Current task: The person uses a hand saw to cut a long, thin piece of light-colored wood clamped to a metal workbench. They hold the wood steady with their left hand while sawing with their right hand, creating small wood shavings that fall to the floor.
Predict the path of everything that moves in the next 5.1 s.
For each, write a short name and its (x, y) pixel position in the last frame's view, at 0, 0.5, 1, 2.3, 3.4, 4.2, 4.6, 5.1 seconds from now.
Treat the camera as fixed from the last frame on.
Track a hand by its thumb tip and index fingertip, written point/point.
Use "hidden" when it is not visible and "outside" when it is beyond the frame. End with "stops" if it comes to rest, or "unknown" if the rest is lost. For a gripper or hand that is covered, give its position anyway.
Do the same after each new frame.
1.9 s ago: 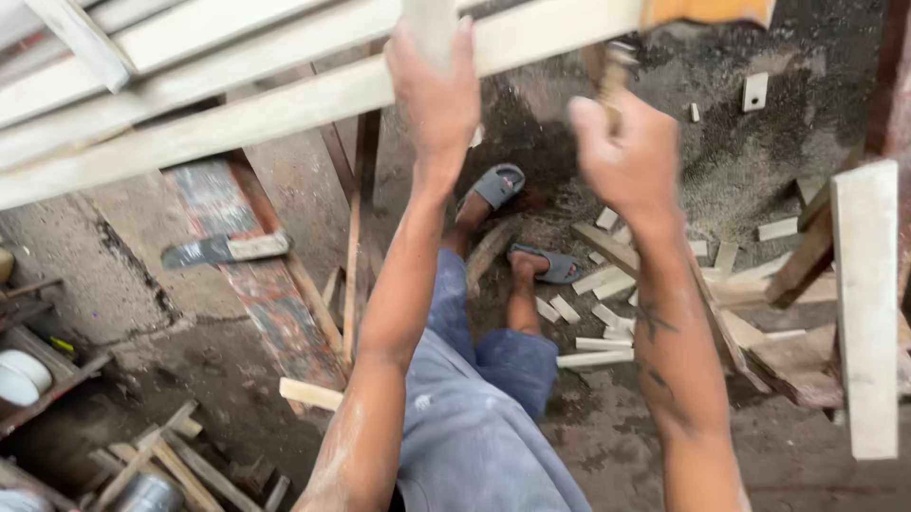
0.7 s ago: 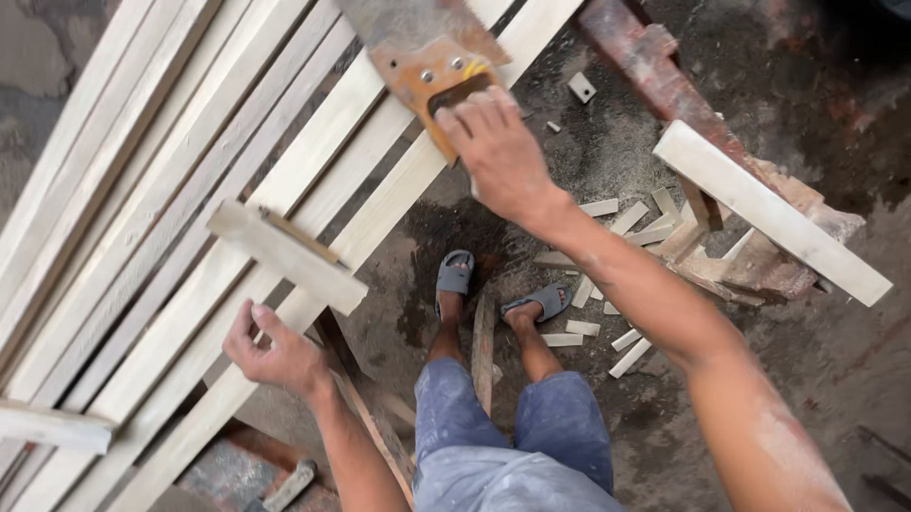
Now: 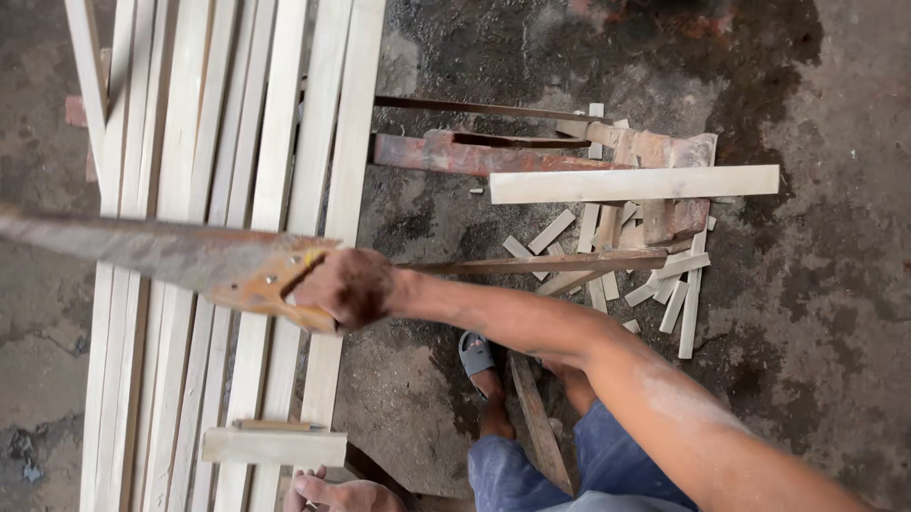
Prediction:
hand saw with orange handle: (178, 259) (467, 172) (755, 244) (725, 237) (717, 228) (691, 193) (684, 200) (693, 233)
long light-colored wood plank: (633, 183) (633, 183) (610, 187) (669, 193) (691, 188) (668, 183) (651, 183) (659, 185)
left hand: (294, 477)/(296, 471) (463, 310)/(454, 303) (581, 171)/(567, 158) (665, 154)/(627, 153) (682, 171)/(670, 178) (664, 162)/(651, 171) (640, 150)/(606, 135) (642, 162)/(605, 173)
right hand: (296, 308)/(327, 309) (586, 349)/(598, 344) (753, 356)/(753, 350) (767, 358)/(720, 346) (755, 353)/(715, 347) (700, 335)/(683, 314) (703, 338)/(683, 323) (713, 338)/(700, 336)

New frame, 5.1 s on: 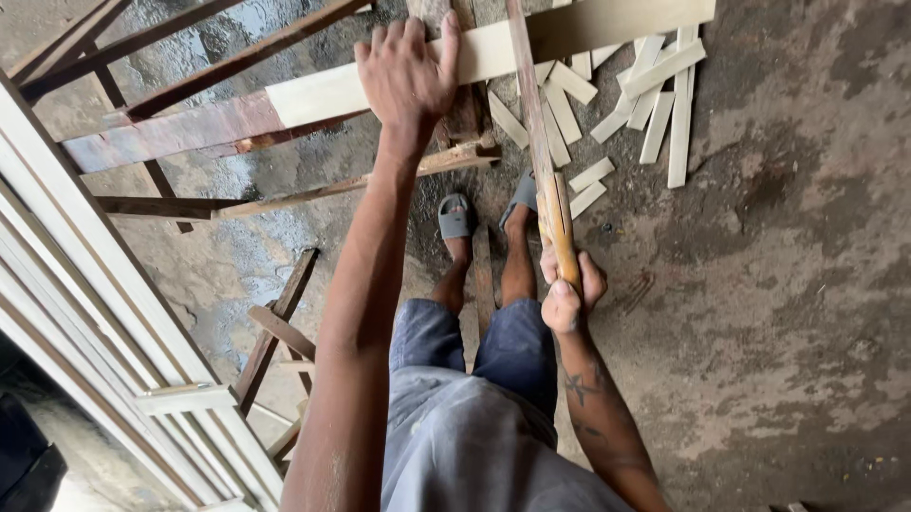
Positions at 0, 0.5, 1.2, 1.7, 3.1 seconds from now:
left hand: (449, 25)/(422, 48) outside/(439, 9) (480, 1)/(444, 6) (472, 10)/(440, 11) (478, 8)/(455, 7)
right hand: (561, 277)/(558, 267) (566, 279)/(557, 264) (547, 296)/(545, 285) (553, 285)/(551, 280) (570, 294)/(572, 283)

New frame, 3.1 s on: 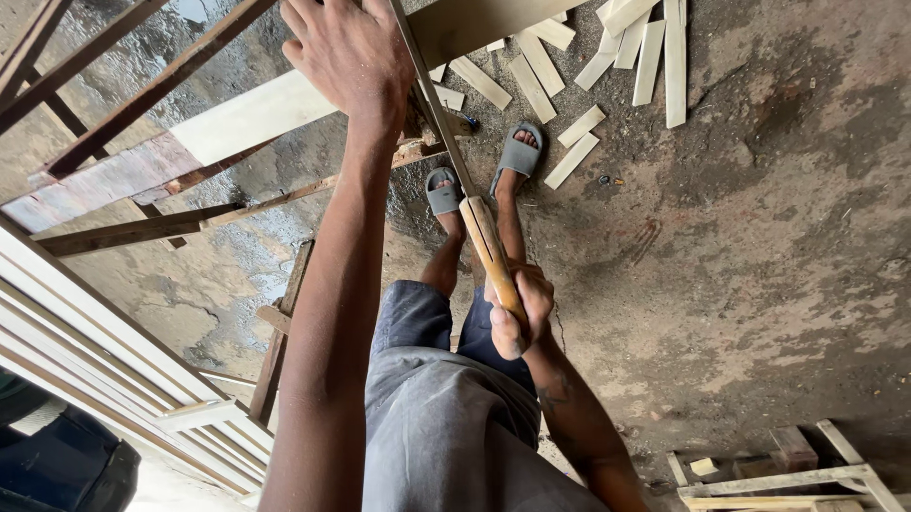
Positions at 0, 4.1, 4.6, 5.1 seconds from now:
hand saw with orange handle: (447, 135) (495, 145) (490, 144) (512, 149)
long light-colored wood plank: (406, 46) hidden (431, 38) hidden
right hand: (504, 313)/(512, 294) (544, 313)/(535, 300) (529, 311)/(524, 297) (555, 328)/(574, 293)

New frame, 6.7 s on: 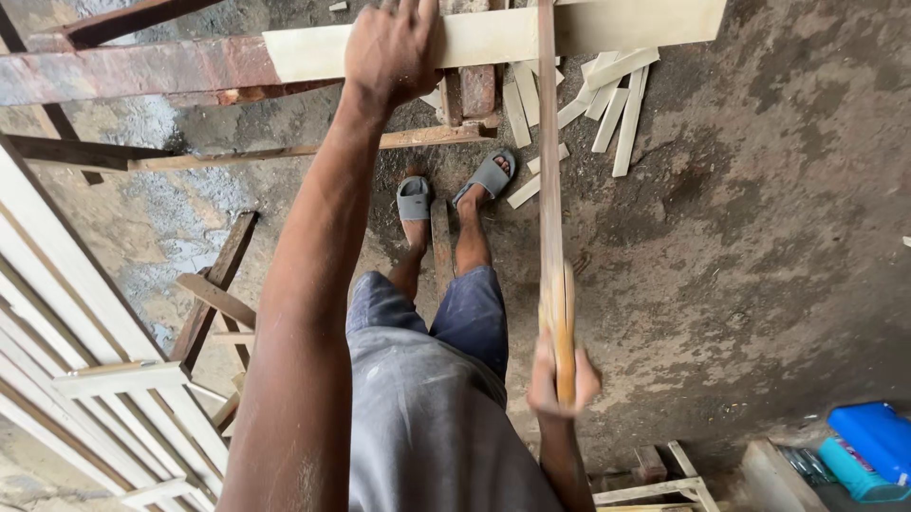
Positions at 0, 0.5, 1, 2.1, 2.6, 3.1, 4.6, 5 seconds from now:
hand saw with orange handle: (551, 185) (551, 163) (554, 158) (550, 178) (549, 146) (576, 199) (543, 166) (539, 158)
long light-colored wood plank: (495, 36) (499, 40) (495, 35) (493, 33) (487, 34) (490, 11) (474, 4) (478, 4)
left hand: (428, 62)/outside (430, 46)/(423, 4) (433, 57)/(425, 1) (426, 45)/outside (424, 54)/outside (433, 52)/outside (440, 27)/outside (427, 3)/outside
right hand: (547, 335)/(555, 334) (546, 313)/(559, 311) (549, 305)/(579, 309) (546, 333)/(557, 328) (547, 288)/(568, 279) (599, 361)/(625, 355) (557, 308)/(554, 307) (546, 292)/(545, 291)

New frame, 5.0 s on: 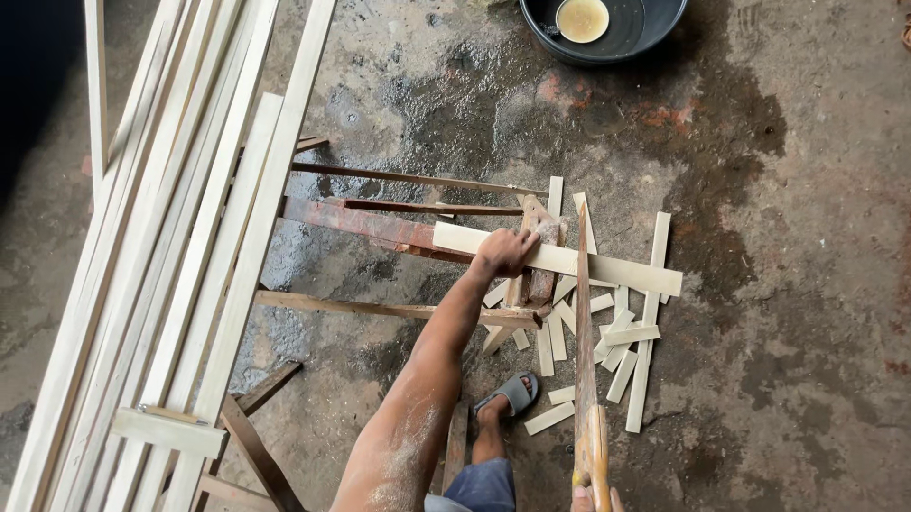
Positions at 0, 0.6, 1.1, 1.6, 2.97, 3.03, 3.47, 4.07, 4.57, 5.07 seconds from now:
hand saw with orange handle: (585, 348) (581, 358) (583, 361) (579, 352) (587, 348) (584, 377) (585, 337) (587, 390) (583, 369) (590, 321)
left hand: (528, 252)/(541, 228) (523, 258)/(535, 231) (523, 252)/(530, 231) (523, 258)/(532, 230) (516, 270)/(524, 245) (516, 271)/(522, 245) (516, 269)/(525, 244) (517, 269)/(527, 244) (525, 257)/(529, 240) (533, 257)/(536, 240)
right hand: (580, 460)/(579, 463) (576, 464)/(576, 470) (586, 471)/(586, 479) (571, 448)/(574, 457) (582, 470)/(608, 472) (580, 509)/(596, 502) (580, 449)/(583, 447) outside outside (593, 459)/(592, 467)

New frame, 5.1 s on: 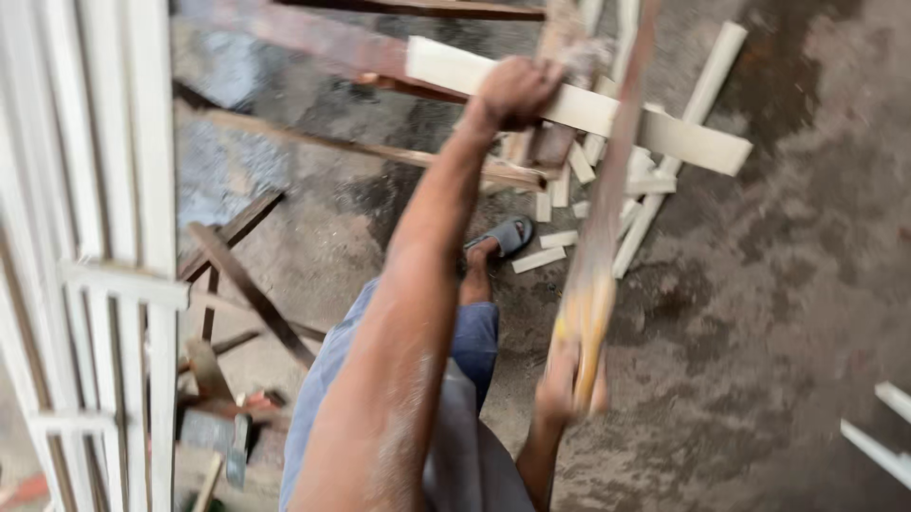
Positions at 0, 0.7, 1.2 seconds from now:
long light-colored wood plank: (576, 107) (557, 106) (571, 105)
left hand: (553, 93)/(561, 68) (570, 67)/(562, 54) (577, 69)/(564, 58)
right hand: (578, 340)/(576, 346) (606, 292)/(613, 300) (592, 345)/(594, 347)

